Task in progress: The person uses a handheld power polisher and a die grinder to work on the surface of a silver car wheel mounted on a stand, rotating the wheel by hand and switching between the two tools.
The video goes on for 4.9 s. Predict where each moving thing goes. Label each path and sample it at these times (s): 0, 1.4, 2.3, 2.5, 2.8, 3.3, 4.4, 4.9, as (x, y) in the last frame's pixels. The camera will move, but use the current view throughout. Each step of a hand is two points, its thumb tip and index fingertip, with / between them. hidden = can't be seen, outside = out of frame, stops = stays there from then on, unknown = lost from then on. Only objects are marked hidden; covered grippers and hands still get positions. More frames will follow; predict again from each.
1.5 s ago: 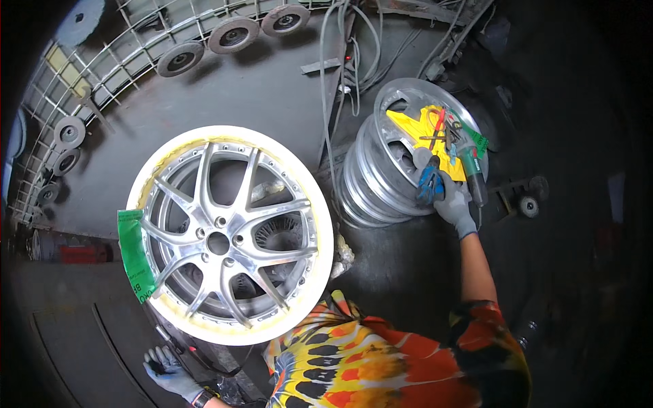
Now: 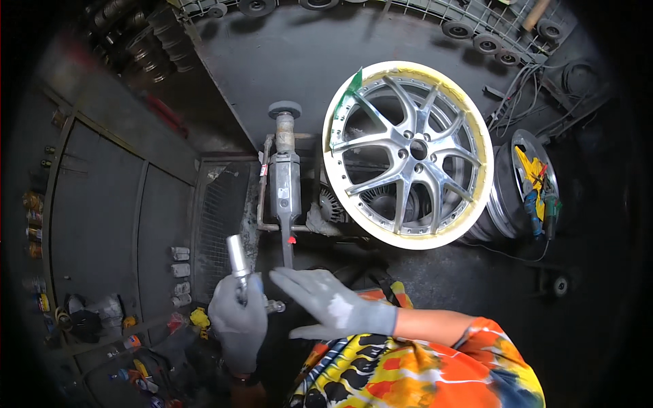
small silver air die grinder: (240, 270) (375, 136) (389, 130) (379, 155) (277, 212) (251, 242) (239, 214) (263, 216)
left hand: (252, 278)/(247, 286) (332, 102)/(333, 99) (339, 99)/(338, 97) (321, 97)/(322, 93) (236, 236)/(255, 212) (251, 242)/(254, 237) (253, 219)/(235, 211) (509, 195)/(506, 192)
right hand: (298, 325)/(281, 272) (379, 127)/(377, 123) (396, 129)/(396, 121) (389, 174)/(391, 152) (287, 251)/(286, 204) (328, 291)/(317, 268) (546, 225)/(549, 222) (541, 211)/(553, 208)

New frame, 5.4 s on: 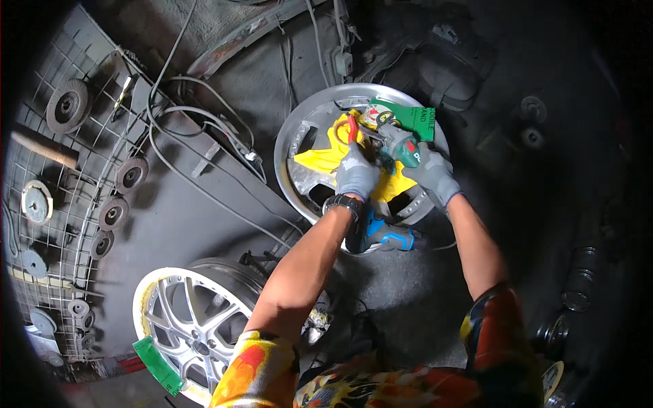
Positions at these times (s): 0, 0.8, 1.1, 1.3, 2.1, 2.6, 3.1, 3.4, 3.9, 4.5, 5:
green DCA power polisher: (403, 149) (437, 185) (399, 261) (334, 357) outside (235, 392) (225, 367) (206, 375) (199, 367) (191, 354) (187, 352)
left hand: (378, 154)/(359, 147) (319, 191)/(321, 180) (295, 282)/(289, 255) (251, 369)/(241, 351) outside outside/(271, 399) outside/(274, 388) (178, 406)/(173, 399) (194, 390)/(190, 379) (168, 358)/(172, 348) (168, 354)/(171, 344)
right hand: (406, 169)/(421, 140) (434, 209)/(446, 189) (393, 292)/(401, 266) (348, 356)/(351, 332) outside outside/(217, 391) (208, 378)/(204, 361) (186, 384)/(189, 357) (183, 373)/(188, 335) (175, 343)/(188, 338) (169, 347)/(184, 346)

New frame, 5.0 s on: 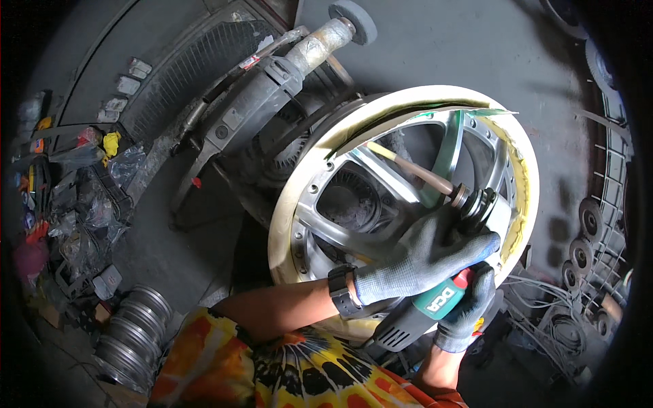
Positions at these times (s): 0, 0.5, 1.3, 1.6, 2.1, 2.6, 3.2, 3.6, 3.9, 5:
green DCA power polisher: (459, 273) (460, 275) (457, 278) (456, 280) (454, 282) (456, 283) (455, 283) (459, 283) (453, 285) (422, 348)
left hand: (478, 244)/(472, 221) (487, 248)/(473, 220) (481, 250)/(472, 224) (484, 251)/(473, 229) (482, 255)/(477, 219) (484, 255)/(480, 223) (482, 254)/(479, 217) (496, 252)/(490, 231) (488, 252)/(480, 231) (373, 62)/(383, 68)
right hand: (490, 272)/(462, 255) (491, 275)/(469, 249) (485, 278)/(464, 252) (483, 278)/(467, 249) (481, 283)/(467, 251) (484, 283)/(470, 250) (477, 284)/(469, 252) (483, 285)/(478, 255) (479, 282)/(471, 249) (397, 349)/(452, 334)

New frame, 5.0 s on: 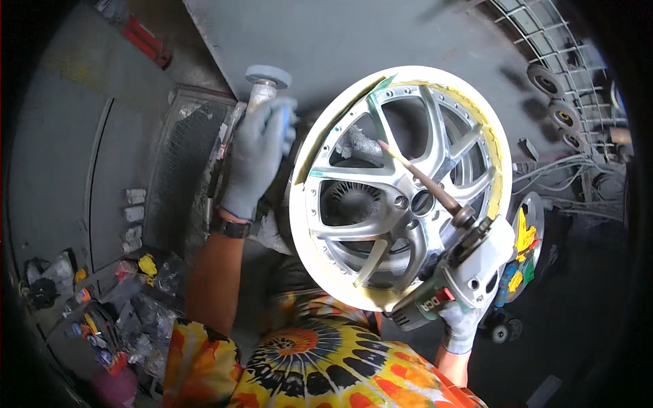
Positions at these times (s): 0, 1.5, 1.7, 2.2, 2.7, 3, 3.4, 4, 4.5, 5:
silver car wheel with taped rim: (419, 201) (410, 183) (408, 179) (389, 148) (393, 157) (379, 161) (379, 155) (400, 134) stops
green DCA power polisher: (459, 280) (483, 351) (482, 355) (492, 353) (507, 325) (519, 296) (513, 311) (504, 280) (475, 203) (471, 193)
left hand: (289, 112)/(299, 109) (338, 262)/(329, 242) (319, 234)/(316, 218) (300, 105)/(310, 92) (323, 78)/(328, 56) (292, 172)/(281, 150) (285, 138)/(284, 117) (367, 80)/(367, 72) (466, 207)/(462, 181) (457, 161)/(442, 173)
right hand: (438, 291)/(480, 255) (494, 361)/(501, 327) (493, 368)/(502, 332) (503, 361)/(513, 336) (517, 332)/(524, 305) (530, 301)/(532, 276) (528, 313)/(533, 291) (479, 277)/(517, 265) (468, 223)/(506, 196) (473, 216)/(502, 186)

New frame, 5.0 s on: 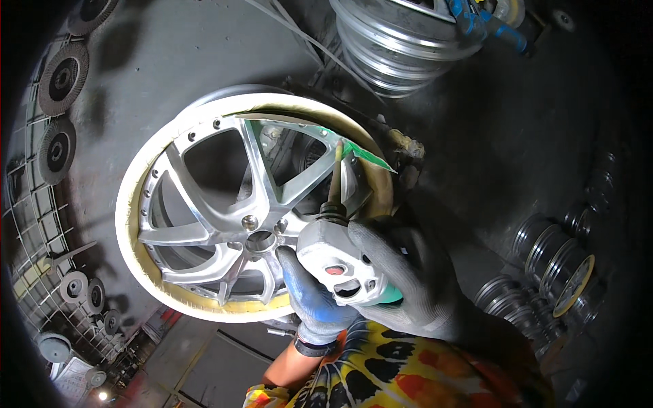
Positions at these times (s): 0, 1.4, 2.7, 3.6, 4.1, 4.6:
green DCA power polisher: (345, 265) (371, 261) (365, 261) (364, 266) (369, 266) (379, 261)
left hand: (296, 265)/(312, 232) (294, 260)/(342, 220) (305, 256)/(349, 219) (276, 261)/(341, 224) (278, 262)/(345, 224) (285, 258)/(350, 221)
right hand: (368, 299)/(360, 226) (387, 297)/(393, 218) (386, 291)/(387, 215) (389, 293)/(386, 218) (391, 295)/(388, 222) (396, 295)/(397, 219)

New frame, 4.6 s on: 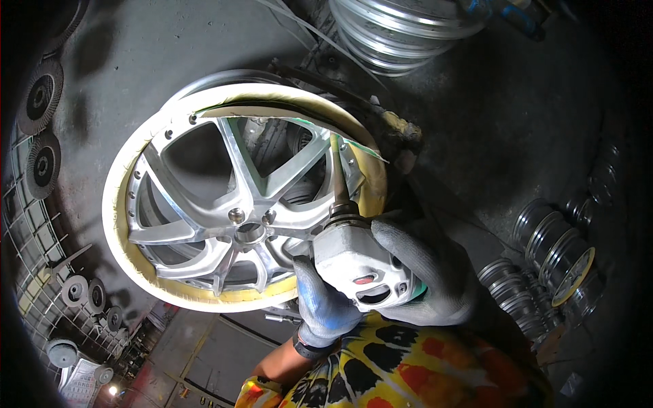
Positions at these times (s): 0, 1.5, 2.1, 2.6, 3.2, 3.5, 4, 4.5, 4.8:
green DCA power polisher: (362, 267) (350, 265) (345, 261) (353, 263) (357, 255) (363, 255) (360, 257) (357, 257) (345, 260)
left hand: (269, 258)/(337, 222) (272, 257)/(329, 219) (258, 253)/(322, 218) (263, 256)/(330, 221) (269, 251)/(331, 217) (270, 251)/(334, 216) (271, 249)/(337, 212) (276, 249)/(337, 213) (255, 252)/(316, 217)
right hand: (380, 302)/(378, 228) (376, 296)/(370, 222) (370, 301)/(365, 221) (374, 300)/(373, 220) (378, 295)/(380, 214) (378, 297)/(381, 213) (378, 288)/(379, 215) (373, 284)/(375, 215) (368, 293)/(364, 220)

